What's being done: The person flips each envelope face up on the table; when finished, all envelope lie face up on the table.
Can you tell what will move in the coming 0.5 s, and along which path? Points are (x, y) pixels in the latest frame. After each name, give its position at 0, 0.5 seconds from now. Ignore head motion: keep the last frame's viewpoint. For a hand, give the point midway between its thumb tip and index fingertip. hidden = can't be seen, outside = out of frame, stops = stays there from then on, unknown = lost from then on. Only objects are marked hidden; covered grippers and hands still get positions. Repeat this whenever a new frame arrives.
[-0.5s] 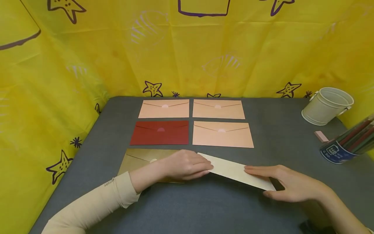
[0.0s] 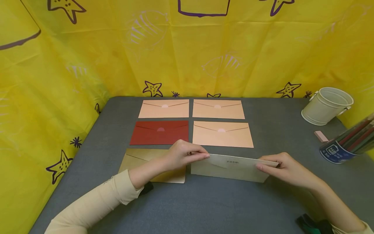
right hand: (257, 169) (253, 161)

